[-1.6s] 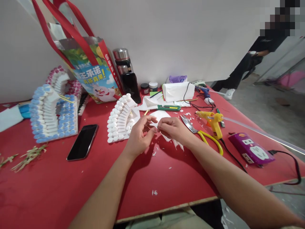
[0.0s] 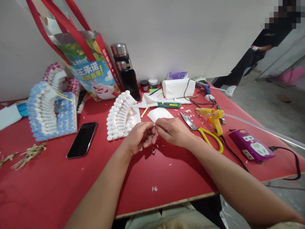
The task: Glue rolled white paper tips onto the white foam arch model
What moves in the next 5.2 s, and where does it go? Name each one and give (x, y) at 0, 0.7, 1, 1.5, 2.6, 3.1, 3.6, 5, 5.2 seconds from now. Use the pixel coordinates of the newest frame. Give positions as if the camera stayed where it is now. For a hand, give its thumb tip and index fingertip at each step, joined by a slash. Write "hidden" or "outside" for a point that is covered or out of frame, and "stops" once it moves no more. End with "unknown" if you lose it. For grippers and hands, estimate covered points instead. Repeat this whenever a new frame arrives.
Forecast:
white tissue paper sheet: (156, 127) (173, 145) (167, 145) (172, 139) (174, 141) (174, 140) (172, 144) (165, 135) (165, 135)
left hand: (153, 123)/(153, 133) (156, 125)/(154, 131) (155, 124)/(154, 128) (156, 123)/(155, 132) (157, 125)/(155, 131) (156, 125)/(157, 124) (156, 125)/(155, 128) (154, 120)/(158, 120) (154, 120)/(158, 119)
right hand: (157, 127)/(159, 132) (158, 125)/(161, 127) (156, 123)/(160, 127) (157, 121)/(159, 123) (160, 125)/(163, 127) (158, 121)/(161, 124) (161, 124)/(163, 128) (158, 116)/(158, 122) (157, 120)/(157, 122)

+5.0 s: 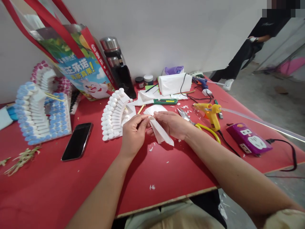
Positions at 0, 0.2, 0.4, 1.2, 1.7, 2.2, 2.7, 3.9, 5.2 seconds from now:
left hand: (149, 119)/(153, 118) (149, 119)/(153, 117) (149, 119)/(153, 117) (150, 120)/(153, 122) (151, 124)/(154, 119) (152, 121)/(156, 119) (149, 119)/(151, 117) (152, 123)/(155, 117) (153, 124)/(156, 118)
right hand: (153, 114)/(153, 120) (152, 118)/(153, 120) (153, 118)/(155, 118) (153, 121)/(155, 122) (152, 120)/(154, 122) (154, 121)/(154, 123) (155, 110)/(154, 120) (154, 121)/(157, 123) (156, 120)/(162, 122)

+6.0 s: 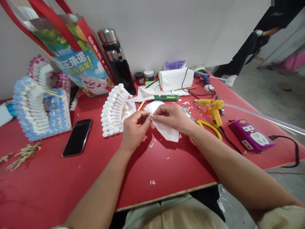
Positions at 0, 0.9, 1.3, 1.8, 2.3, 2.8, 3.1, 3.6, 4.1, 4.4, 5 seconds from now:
white tissue paper sheet: (167, 131) (167, 130) (167, 132) (166, 133) (167, 132) (166, 128) (161, 124) (166, 121) (160, 124) (158, 124) (152, 120)
left hand: (152, 117)/(152, 117) (155, 119)/(156, 117) (155, 119)/(154, 120) (153, 120)/(156, 121) (154, 119)/(156, 117) (152, 117)/(155, 117) (153, 116)/(154, 116) (149, 114)/(153, 114) (151, 117)/(155, 116) (151, 116)/(154, 115) (144, 112)/(144, 109)
right hand: (153, 118)/(156, 120) (156, 118)/(159, 120) (155, 119)/(158, 121) (155, 119)/(157, 120) (156, 120)/(157, 121) (153, 119)/(159, 118) (153, 117)/(160, 119) (160, 105)/(159, 109) (147, 121)/(152, 124) (151, 122)/(155, 125) (151, 122)/(149, 120)

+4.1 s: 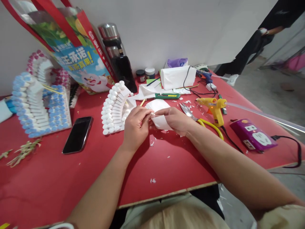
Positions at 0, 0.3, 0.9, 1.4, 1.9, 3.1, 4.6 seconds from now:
white tissue paper sheet: (162, 123) (159, 122) (153, 118) (162, 124) (159, 126) (159, 127) (158, 122)
left hand: (152, 115)/(156, 114) (152, 114)/(155, 113) (145, 110)/(145, 107) (150, 113)/(155, 112) (152, 113)/(155, 112) (155, 115)/(155, 113) (154, 115)/(154, 115)
right hand: (148, 119)/(153, 122) (152, 120)/(156, 123) (152, 120)/(150, 118) (152, 111)/(152, 118) (149, 114)/(155, 117) (153, 116)/(156, 120) (153, 119)/(156, 115)

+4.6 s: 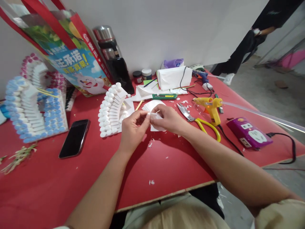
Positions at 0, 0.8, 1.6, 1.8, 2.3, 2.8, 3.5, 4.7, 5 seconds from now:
white tissue paper sheet: (155, 123) (158, 121) (155, 130) (158, 128) (154, 127) (160, 127) stops
right hand: (150, 120)/(153, 116) (153, 108)/(155, 116) (152, 118)/(154, 119) (152, 116)/(154, 120) (155, 121)/(150, 117) (153, 118)/(150, 120) (151, 106)/(153, 117) (155, 117)/(157, 120) (152, 118)/(155, 122)

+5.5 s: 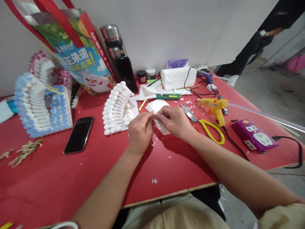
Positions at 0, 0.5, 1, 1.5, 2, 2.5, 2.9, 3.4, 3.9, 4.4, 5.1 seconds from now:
white tissue paper sheet: (162, 127) (163, 125) (163, 125) (158, 122) (159, 116) (166, 119) (164, 123) (163, 124) (161, 118) (163, 124) (156, 116)
left hand: (154, 117)/(157, 115) (156, 117)/(155, 112) (157, 116)/(156, 114) (155, 116)/(157, 114) (154, 115)/(153, 114) (152, 112)/(151, 111) (154, 115)/(157, 115) (154, 113)/(153, 113) (153, 113)/(155, 113) (155, 116)/(156, 115) (156, 114)/(158, 114)
right hand: (156, 116)/(160, 122) (158, 118)/(160, 121) (156, 116)/(161, 119) (156, 109)/(154, 115) (154, 120)/(160, 121) (168, 93)/(161, 103) (153, 105)/(154, 119) (154, 114)/(161, 121) (156, 116)/(161, 121) (157, 116)/(159, 121) (157, 117)/(160, 119)

